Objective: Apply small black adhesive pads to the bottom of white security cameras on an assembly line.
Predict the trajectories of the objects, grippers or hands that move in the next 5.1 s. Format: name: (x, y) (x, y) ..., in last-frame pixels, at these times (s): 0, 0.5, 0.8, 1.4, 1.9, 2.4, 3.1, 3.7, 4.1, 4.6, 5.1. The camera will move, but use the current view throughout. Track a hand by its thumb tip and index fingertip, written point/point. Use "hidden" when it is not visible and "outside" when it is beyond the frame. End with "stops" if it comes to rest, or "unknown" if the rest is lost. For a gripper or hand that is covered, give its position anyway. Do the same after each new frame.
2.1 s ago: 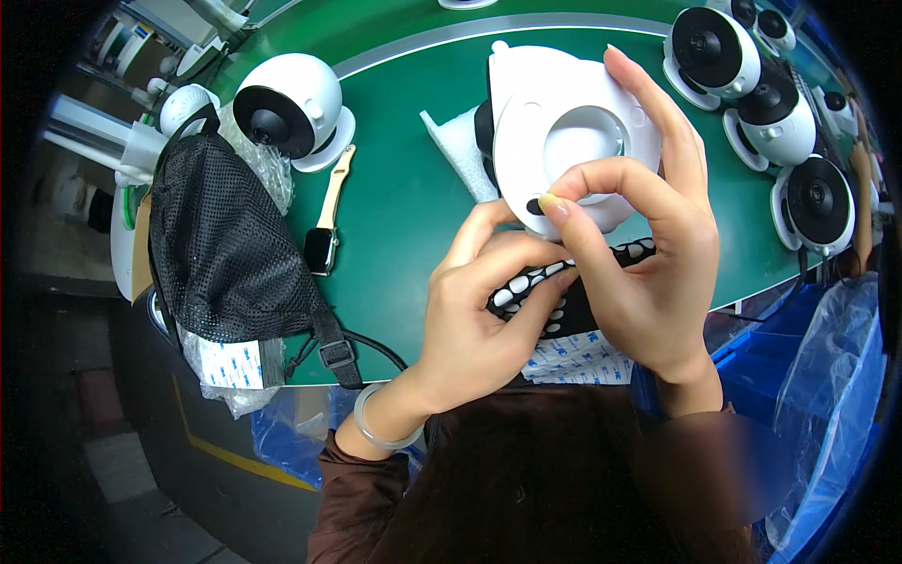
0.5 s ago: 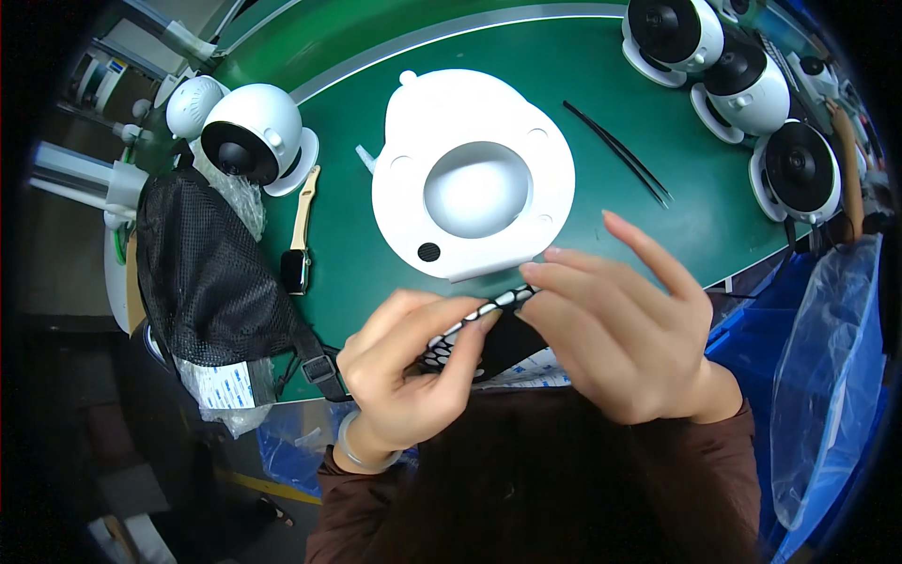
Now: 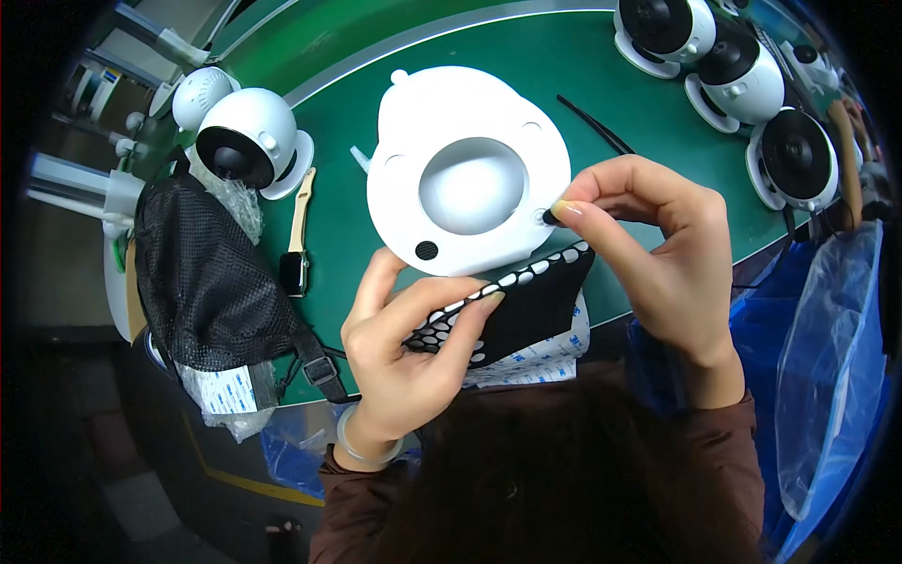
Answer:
sheet of black adhesive pads: (519, 310) (519, 311) (523, 314) (492, 352) (495, 361) (497, 350) (498, 320) (465, 358) (474, 365) (455, 328) (486, 317)
left hand: (476, 302)/(474, 280) (486, 297)/(481, 277) (487, 301)/(485, 285) (466, 340)/(474, 320) (490, 339)/(490, 318) (487, 326)/(483, 313) (473, 300)/(468, 283) (426, 346)/(418, 338) (450, 357)/(445, 344) (429, 312)/(419, 299) (466, 296)/(461, 281)
right hand: (567, 212)/(568, 199) (558, 215)/(566, 203) (556, 209)/(573, 199) (545, 317)/(549, 292) (540, 339)/(538, 324) (553, 325)/(543, 312) (557, 129)/(560, 122) (627, 172)/(601, 133) (545, 331)/(538, 314) (544, 382)/(547, 361) (446, 149)/(460, 135)

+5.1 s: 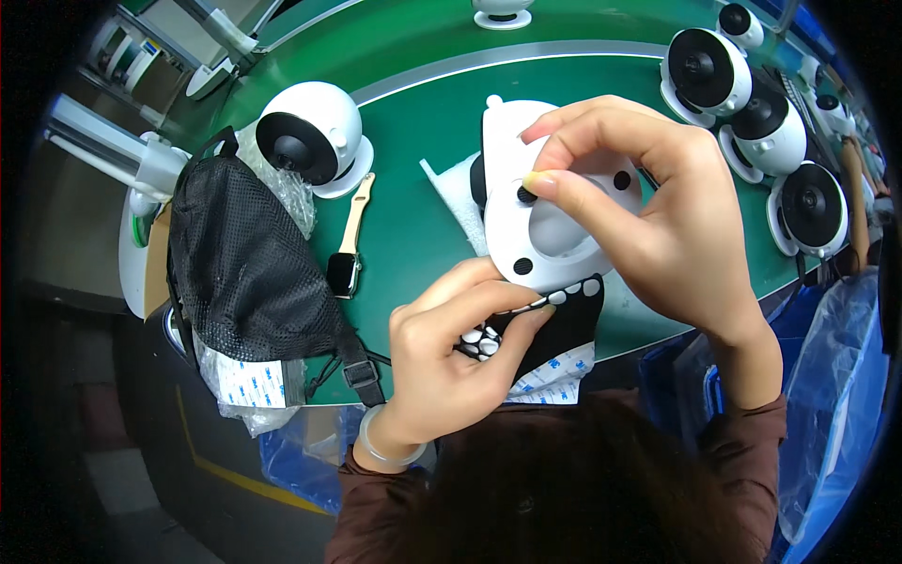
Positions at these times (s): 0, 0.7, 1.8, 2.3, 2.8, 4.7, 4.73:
white security camera: (547, 195) (546, 186) (483, 59) (482, 73) (483, 64) outside outside
white security camera: hidden hidden (198, 70) (198, 70) (198, 70) (278, 82) (280, 81)
sheet of black adhesive pads: (550, 331) (539, 330) (493, 363) (495, 361) (490, 364) (499, 360) (498, 364)
small round black pad: (526, 193) hidden (453, 5) (453, 5) (453, 5) hidden hidden
left hand: (532, 311)/(532, 296) (537, 307)/(531, 292) (470, 359)/(458, 345) (464, 356)/(454, 341) (464, 358)/(456, 342) (478, 369)/(472, 349) (477, 371)/(473, 350)
right hand: (550, 179)/(560, 169) (533, 179)/(509, 123) outside/(450, 10) (460, 21)/(452, 26) outside/(451, 17) (309, 115)/(315, 101) (312, 113)/(316, 98)

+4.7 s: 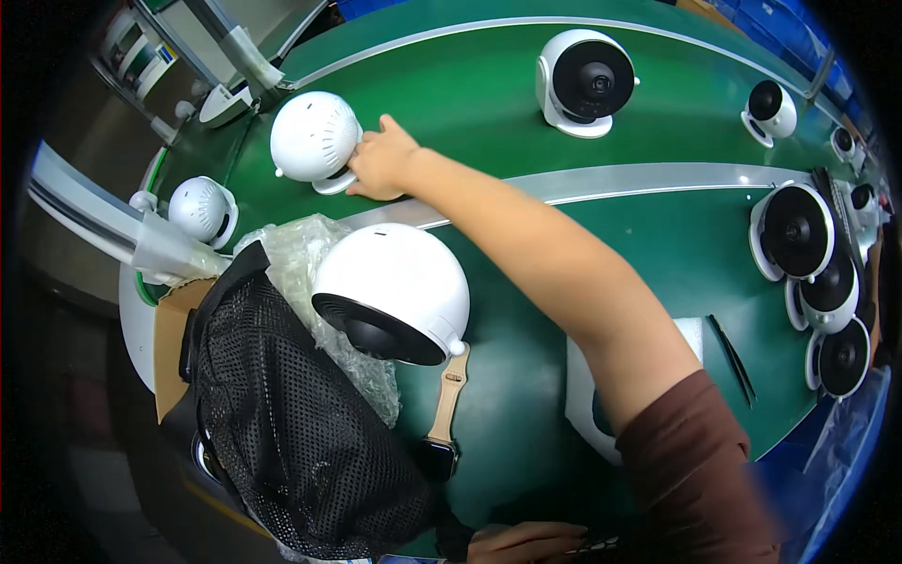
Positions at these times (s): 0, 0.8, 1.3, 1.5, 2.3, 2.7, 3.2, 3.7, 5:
white security camera: (316, 140) (734, 414) (661, 433) (711, 444) (671, 428) (706, 403) stops
sheet of black adhesive pads: (592, 547) (587, 527) (612, 527) (609, 535) (618, 539) (625, 531) (657, 534) (664, 548) (663, 516)
left hand: (570, 547)/(574, 540) (572, 510)/(569, 504) (601, 508)/(603, 502) (603, 515)/(600, 511) (617, 521)/(614, 517) (620, 515)/(621, 505) (628, 534)/(631, 533) (635, 541)/(660, 532) (645, 503)/(657, 496)
right hand: (358, 193)/(362, 171) (770, 349)/(742, 339) (685, 424)/(678, 420) (711, 453)/(742, 404) (699, 441)/(699, 399) (734, 436)/(768, 393) (692, 521)/(710, 503) (681, 540)/(699, 526) (709, 464)/(717, 462)

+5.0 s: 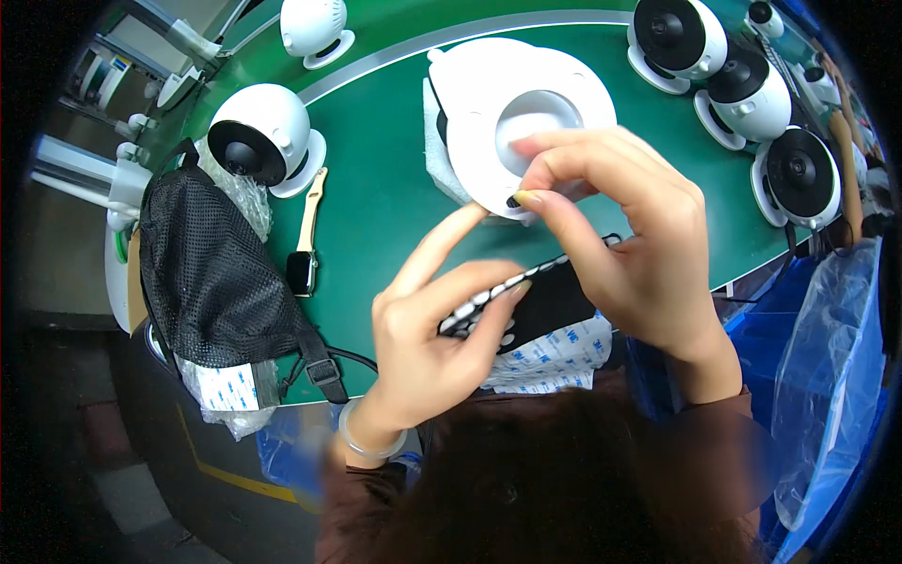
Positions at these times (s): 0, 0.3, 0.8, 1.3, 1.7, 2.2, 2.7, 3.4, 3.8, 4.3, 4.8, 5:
sheet of black adhesive pads: (543, 313) (537, 291) (517, 307) (511, 331) (517, 307) (542, 295) (541, 291) (512, 330) (508, 341) (484, 305) (496, 320) (494, 317)
small round black pad: hidden hidden hidden hidden (617, 140) (599, 161) (598, 159) (579, 177) stops
left hand: (509, 291)/(513, 271) (506, 262)/(504, 244) (468, 297)/(470, 278) (470, 311)/(477, 286) (460, 297)/(459, 281) (501, 283)/(496, 263) (497, 285)/(492, 260) (458, 334)/(456, 312) (462, 315)/(468, 291) (447, 279)/(448, 262) (453, 288)/(459, 271) (453, 288)/(458, 271)
right hand: (556, 201)/(555, 185) (547, 196)/(543, 182) (589, 216)/(581, 186) (578, 286)/(577, 277) (633, 149)/(631, 134) (610, 156)/(608, 146) (607, 155)/(610, 147) (581, 301)/(577, 263) (579, 307)/(586, 292) (624, 300)/(617, 298) (594, 96)/(594, 95) (589, 97)/(594, 99)

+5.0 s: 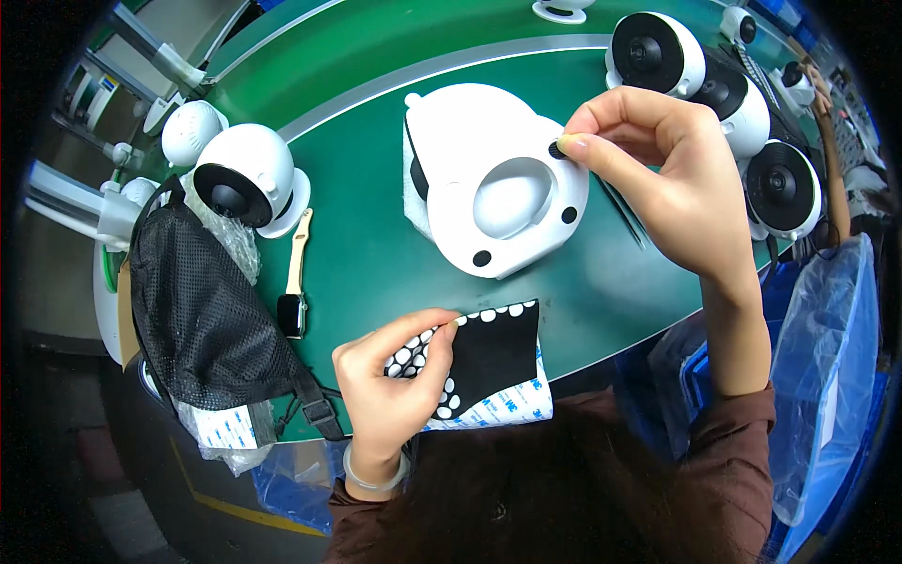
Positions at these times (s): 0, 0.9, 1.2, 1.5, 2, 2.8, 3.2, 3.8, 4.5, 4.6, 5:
sheet of black adhesive pads: (482, 360) (496, 385) (500, 397) (489, 394) (456, 353) (494, 353) (510, 341) (501, 315) (518, 351) (517, 350) (503, 353)
small round black pad: hidden hidden hidden hidden hidden (451, 196) (445, 194) (453, 196) (477, 279) (479, 269) (472, 271)
left hand: (441, 333)/(445, 317) (464, 387)/(451, 371) (466, 384)/(464, 373) (462, 377)/(460, 371) (414, 338)/(406, 345) (455, 351)/(448, 337) (474, 336)/(473, 313) (476, 290)/(468, 275) (472, 366)/(465, 342) (473, 366)/(466, 342) (465, 354)/(447, 337)
right hand: (568, 145)/(573, 145) (559, 362)/(567, 344) (529, 370)/(526, 348) (523, 356)/(523, 346) (527, 326)/(525, 318) (473, 185)/(484, 176) (472, 183)/(479, 169) (488, 185)/(486, 177) (509, 270)/(510, 254) (504, 268)/(506, 245) (502, 267)/(500, 250)

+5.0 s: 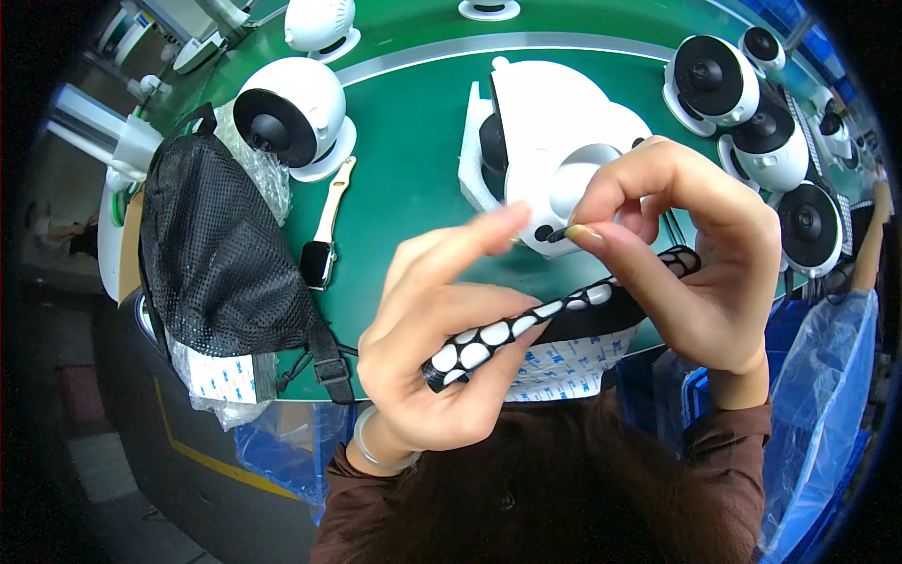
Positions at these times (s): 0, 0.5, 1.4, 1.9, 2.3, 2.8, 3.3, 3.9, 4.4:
white security camera: (561, 151) (561, 151) (561, 151) (566, 160) (602, 80) (321, 1) outside stops
white security camera: (321, 24) (321, 24) (321, 24) (321, 24) (321, 24) (321, 24) outside outside (606, 135)
sheet of black adhesive pads: (567, 324) (559, 295) (565, 295) (570, 293) (513, 313) (479, 342) (487, 348) (488, 348) (529, 342)
small round black pad: (558, 234) (564, 174) (544, 160) (548, 167) hidden hidden hidden hidden hidden
left hand: (522, 322)/(517, 299) (514, 290)/(509, 266) (529, 283)/(531, 264) (540, 289)/(534, 272) (467, 308)/(456, 295) (434, 348)/(423, 336) (438, 353)/(425, 342) (436, 355)/(427, 339) (482, 336)/(476, 320)
right hand: (586, 237)/(592, 218) (599, 187)/(605, 172) (572, 155)/(578, 138) (565, 172)/(557, 135) (526, 39)/(563, 54) (376, 26)/(378, 26) (495, 37)/(495, 31) outside (586, 92)/(593, 92)

